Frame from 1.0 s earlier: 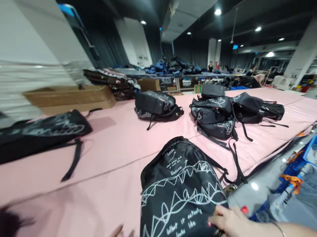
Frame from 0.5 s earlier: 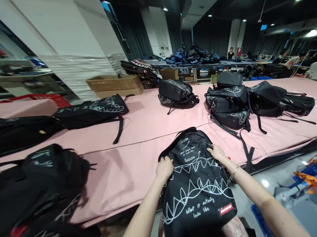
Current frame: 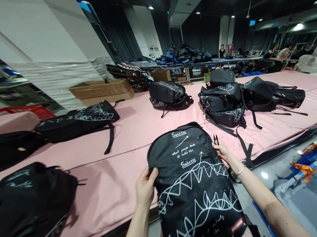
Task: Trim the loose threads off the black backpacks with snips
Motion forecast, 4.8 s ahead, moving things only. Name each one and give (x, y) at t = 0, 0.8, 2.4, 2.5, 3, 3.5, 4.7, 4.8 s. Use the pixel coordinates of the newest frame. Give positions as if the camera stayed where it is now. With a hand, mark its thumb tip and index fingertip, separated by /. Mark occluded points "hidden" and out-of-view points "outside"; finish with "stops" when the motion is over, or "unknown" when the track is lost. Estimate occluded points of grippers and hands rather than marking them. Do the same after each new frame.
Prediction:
black backpack with white scribble print: (194, 184) (196, 182) (191, 177) (191, 177) (192, 176) (193, 176) (193, 179) (193, 179)
red-handled thread snips: (216, 142) (209, 141) (251, 211) (251, 216) (251, 222) (251, 218) (254, 212) (252, 217)
left hand: (157, 168)/(157, 164) (199, 141)/(198, 141) unknown
right hand: (210, 146)/(211, 148) (206, 142)/(206, 146) (253, 216)/(252, 218) (252, 224)/(253, 226) (247, 222)/(250, 226) (246, 218)/(249, 222) (250, 218)/(249, 212) (248, 222)/(247, 215)

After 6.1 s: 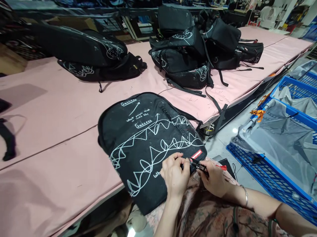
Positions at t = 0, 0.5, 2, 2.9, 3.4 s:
red-handled thread snips: (203, 168) (214, 146) (204, 147) (205, 144) (205, 144)
left hand: (186, 160)/(188, 165) (201, 175)/(203, 176) (202, 180)/(207, 180) (196, 177)/(199, 173) (185, 156)/(188, 159)
right hand: (200, 170)/(198, 164) (213, 150)/(212, 146) (205, 150)/(202, 148) (203, 147)/(203, 145) (206, 145)/(206, 144)

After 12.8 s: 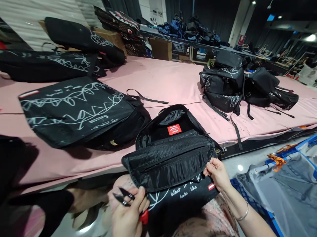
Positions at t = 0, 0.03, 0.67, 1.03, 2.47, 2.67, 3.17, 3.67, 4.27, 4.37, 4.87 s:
black backpack with white scribble print: (174, 168) (174, 167) (173, 167) (170, 168) (167, 170) (166, 167) (173, 162) (169, 150) (173, 155) (172, 154) (169, 154)
red-handled thread snips: (131, 203) (131, 202) (130, 203) (125, 209) (132, 204) (160, 169) (188, 138) (196, 143) (201, 151) (199, 148) (207, 127)
left hand: (150, 187)/(140, 195) (150, 187)/(140, 195) (150, 190)/(137, 196) (145, 193)/(135, 198) (133, 187)/(139, 187) (165, 169)/(172, 156) (170, 166)/(166, 175) unknown
right hand: (206, 164)/(208, 167) (207, 164)/(208, 168) (208, 156)/(210, 155) (208, 155)/(208, 155) (153, 191)/(149, 183) (157, 186)/(158, 187) (182, 131)/(182, 127) (198, 133)/(185, 128) (199, 142)/(187, 138) (197, 141)/(187, 135) (193, 120)/(196, 125)

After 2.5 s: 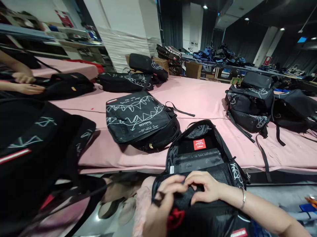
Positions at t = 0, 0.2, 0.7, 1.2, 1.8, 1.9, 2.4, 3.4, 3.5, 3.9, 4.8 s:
black backpack with white scribble print: (201, 184) (200, 180) (203, 176) (204, 164) (211, 171) (210, 169) (207, 169) (206, 172) (207, 172) (207, 172) (209, 175)
red-handled thread snips: (171, 209) (194, 181) (219, 154) (230, 162) (237, 173) (235, 169) (243, 148) (238, 158) (238, 158) (234, 159) (241, 158)
left hand: (173, 193)/(176, 195) (200, 183)/(205, 171) (200, 180)/(195, 188) unknown
right hand: (189, 202)/(184, 192) (192, 199)/(191, 200) (214, 147)/(213, 143) (231, 152)/(221, 145) (234, 163)/(224, 156) (232, 161)/(224, 153) (231, 139)/(231, 144) (241, 161)/(238, 154) (241, 162)/(238, 154) (238, 163)/(236, 155) (246, 162)/(241, 154)

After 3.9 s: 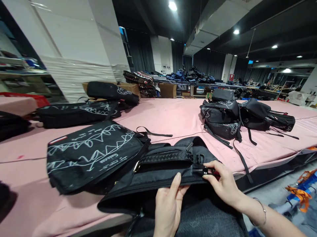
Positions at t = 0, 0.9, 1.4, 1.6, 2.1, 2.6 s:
red-handled thread snips: (205, 170) (209, 168) (209, 169) (209, 167) (209, 169) (211, 170)
right hand: (208, 174)/(206, 167) (214, 171)/(209, 164) (212, 171)/(209, 168) (213, 169)/(211, 168) (213, 172)/(211, 168) (215, 173)/(212, 169)

